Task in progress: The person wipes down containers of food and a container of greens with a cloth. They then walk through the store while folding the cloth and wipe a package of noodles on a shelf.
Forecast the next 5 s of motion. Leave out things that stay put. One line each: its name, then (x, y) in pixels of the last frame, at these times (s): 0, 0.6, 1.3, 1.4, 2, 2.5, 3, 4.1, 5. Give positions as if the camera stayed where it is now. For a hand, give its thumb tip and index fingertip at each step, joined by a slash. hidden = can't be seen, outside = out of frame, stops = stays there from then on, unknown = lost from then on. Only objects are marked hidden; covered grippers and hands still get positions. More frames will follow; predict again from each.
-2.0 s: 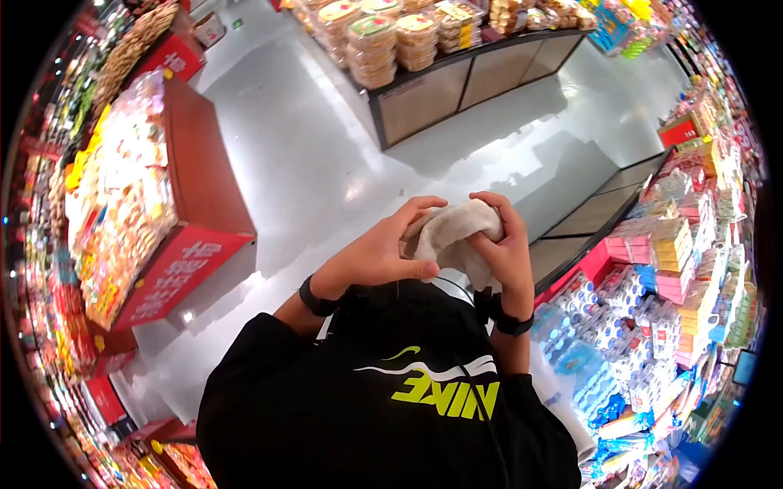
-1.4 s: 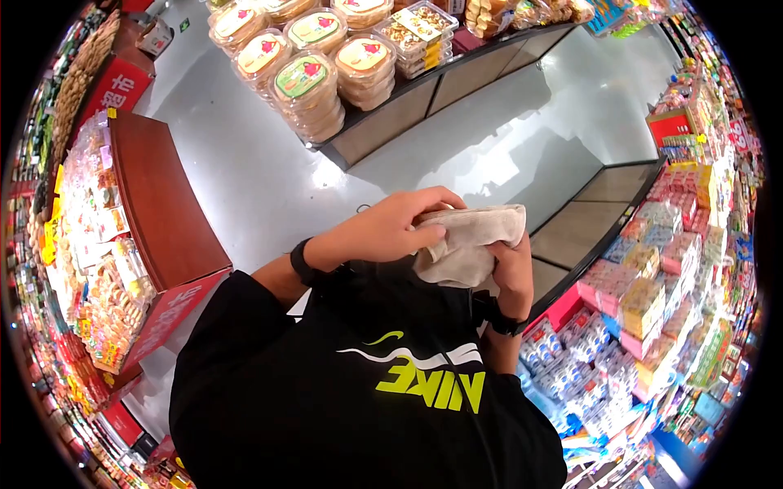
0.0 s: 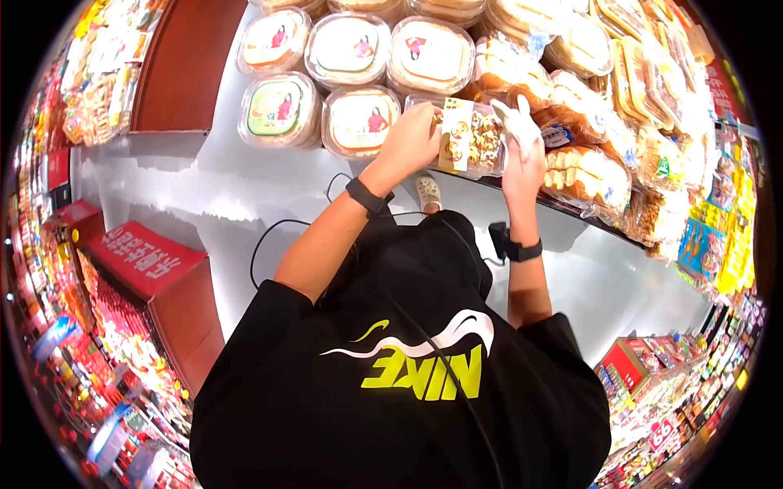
white cleaning cloth: (520, 126) (482, 147) (471, 155) (470, 145) (487, 121) (448, 126) (454, 129) (485, 135) (424, 115)
left hand: (439, 126)/(439, 110) (438, 168)/(433, 129) (430, 158)/(431, 130) (428, 155)/(430, 127) (439, 167)/(432, 130) (434, 156)/(426, 116) (437, 164)/(428, 113) (429, 163)/(433, 136) (418, 169)/(400, 141)
right hand: (512, 141)/(524, 122) (481, 180)/(463, 154) (460, 192)/(450, 161) (458, 184)/(448, 151) (483, 150)/(485, 120) (442, 158)/(431, 128) (449, 161)/(438, 133) (490, 165)/(479, 137) (425, 138)/(409, 111)

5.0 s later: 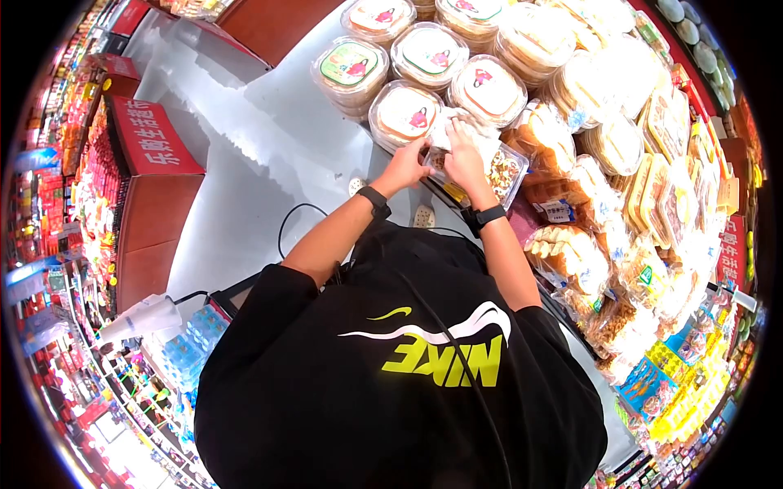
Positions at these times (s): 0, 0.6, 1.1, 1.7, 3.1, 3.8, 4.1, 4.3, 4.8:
white cleaning cloth: (460, 133) (445, 149) (443, 154) (450, 162) (465, 152) (502, 173) (470, 167) (502, 169) (501, 170)
right hand: (451, 152)/(450, 124) (448, 174)/(436, 146) (450, 173)/(438, 149) (454, 183)/(449, 158) (457, 167)/(458, 142) (498, 193)/(503, 165) (474, 194)/(465, 164) (502, 189)/(507, 160) (499, 191)/(498, 164)

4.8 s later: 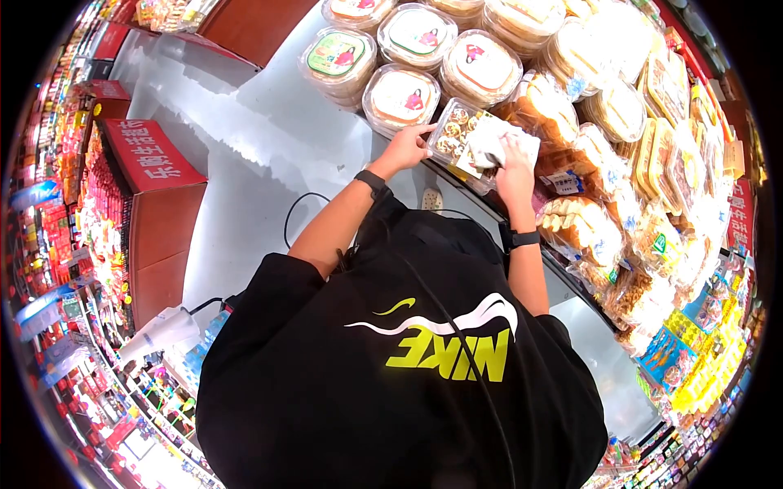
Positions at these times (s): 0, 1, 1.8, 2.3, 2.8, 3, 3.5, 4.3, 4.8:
left hand: (429, 154)/(436, 126) (430, 154)/(437, 126) (424, 152)/(429, 126) (423, 151)/(425, 129) (408, 154)/(407, 138) (404, 161)/(404, 146) (389, 167)/(385, 155) (344, 116)/(346, 108) (307, 231)/(310, 226)
right hand: (504, 167)/(500, 140) (525, 170)/(531, 153) stops

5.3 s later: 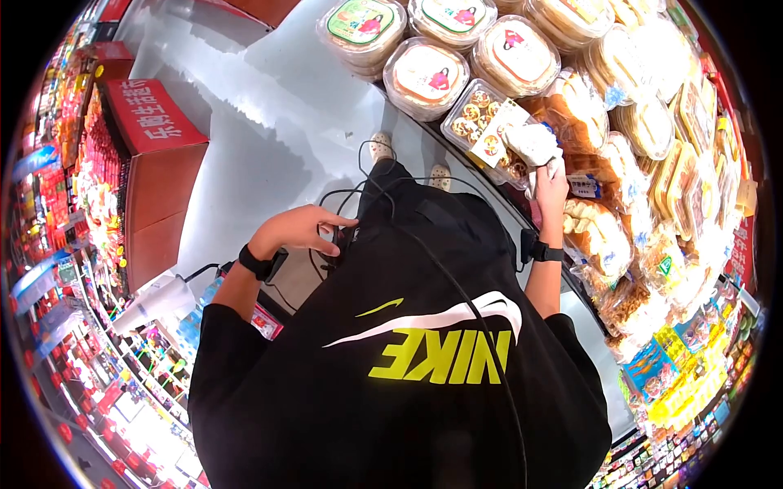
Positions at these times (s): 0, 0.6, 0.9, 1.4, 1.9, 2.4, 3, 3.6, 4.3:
white cleaning cloth: (535, 145) (535, 145) (536, 146) (535, 145) (535, 146) (538, 148) (526, 102) (364, 19) (367, 15)
left hand: (335, 251)/(349, 224) (336, 253)/(343, 240) (340, 254)/(351, 238) (332, 257)/(337, 248) (334, 265)/(341, 255) (331, 218)/(339, 211) (300, 21)/(308, 22) (331, 22)/(341, 7) (329, 34)/(348, 1)
right hand: (541, 163)/(549, 154) (542, 165)/(551, 152) (542, 165)/(550, 153) (542, 165)/(549, 153) (543, 163)/(550, 152) (548, 167)/(555, 156) (538, 123)/(543, 115) (382, 39)/(380, 13) (365, 35)/(386, 6)

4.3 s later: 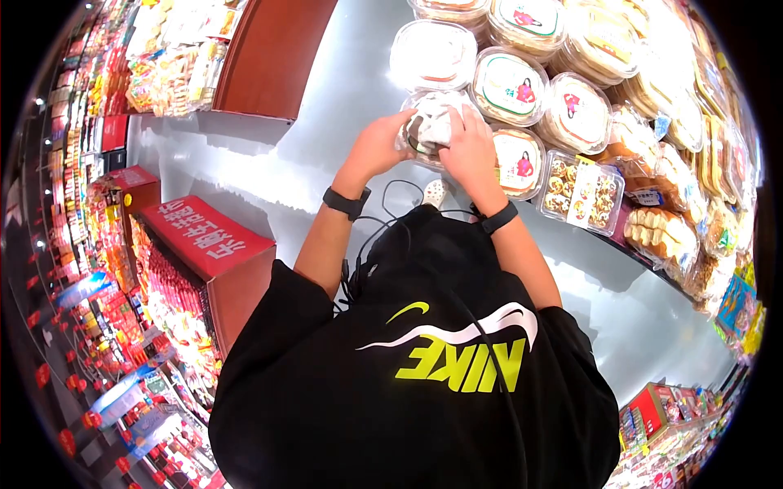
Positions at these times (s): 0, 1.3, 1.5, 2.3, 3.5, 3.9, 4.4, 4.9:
white cleaning cloth: (438, 123) (421, 148) (415, 142) (429, 118) (413, 137) (422, 130) (447, 139) (440, 152)
left hand: (412, 156)/(415, 114) (395, 149)/(409, 92) (398, 143)/(408, 88) (397, 153)/(410, 88) (393, 147)/(418, 94) (395, 151)/(419, 95) stops
right hand: (444, 146)/(453, 109) (424, 172)/(430, 151) (420, 169)/(416, 146) (432, 133)/(440, 104) (420, 159)/(411, 133) (434, 150)/(428, 121) (456, 167)/(461, 140) (446, 174)/(451, 153)

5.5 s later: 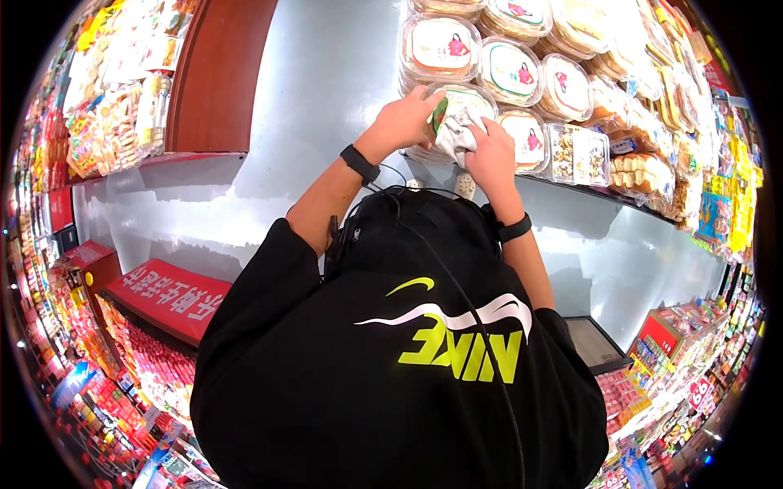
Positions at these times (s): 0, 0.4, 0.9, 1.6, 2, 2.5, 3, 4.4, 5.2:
white cleaning cloth: (461, 127) (456, 114) (453, 134) (460, 119) (457, 130) (454, 117) (453, 125) (461, 85) (445, 79)
left hand: (424, 147)/(442, 93) (423, 147)/(443, 92) (425, 143)/(444, 92) (424, 147)/(444, 94) (423, 148)/(442, 96) (423, 145)/(439, 92) (421, 144)/(437, 97) (392, 63)/(394, 27) (408, 66)/(415, 17)
right hand: (472, 151)/(470, 125) (464, 132)/(463, 107) (465, 158)/(462, 135) (469, 138)/(472, 112) (470, 153)/(469, 128) (462, 134)/(464, 107) (470, 149)/(461, 125) (469, 105)/(467, 90) (462, 89)/(464, 70)

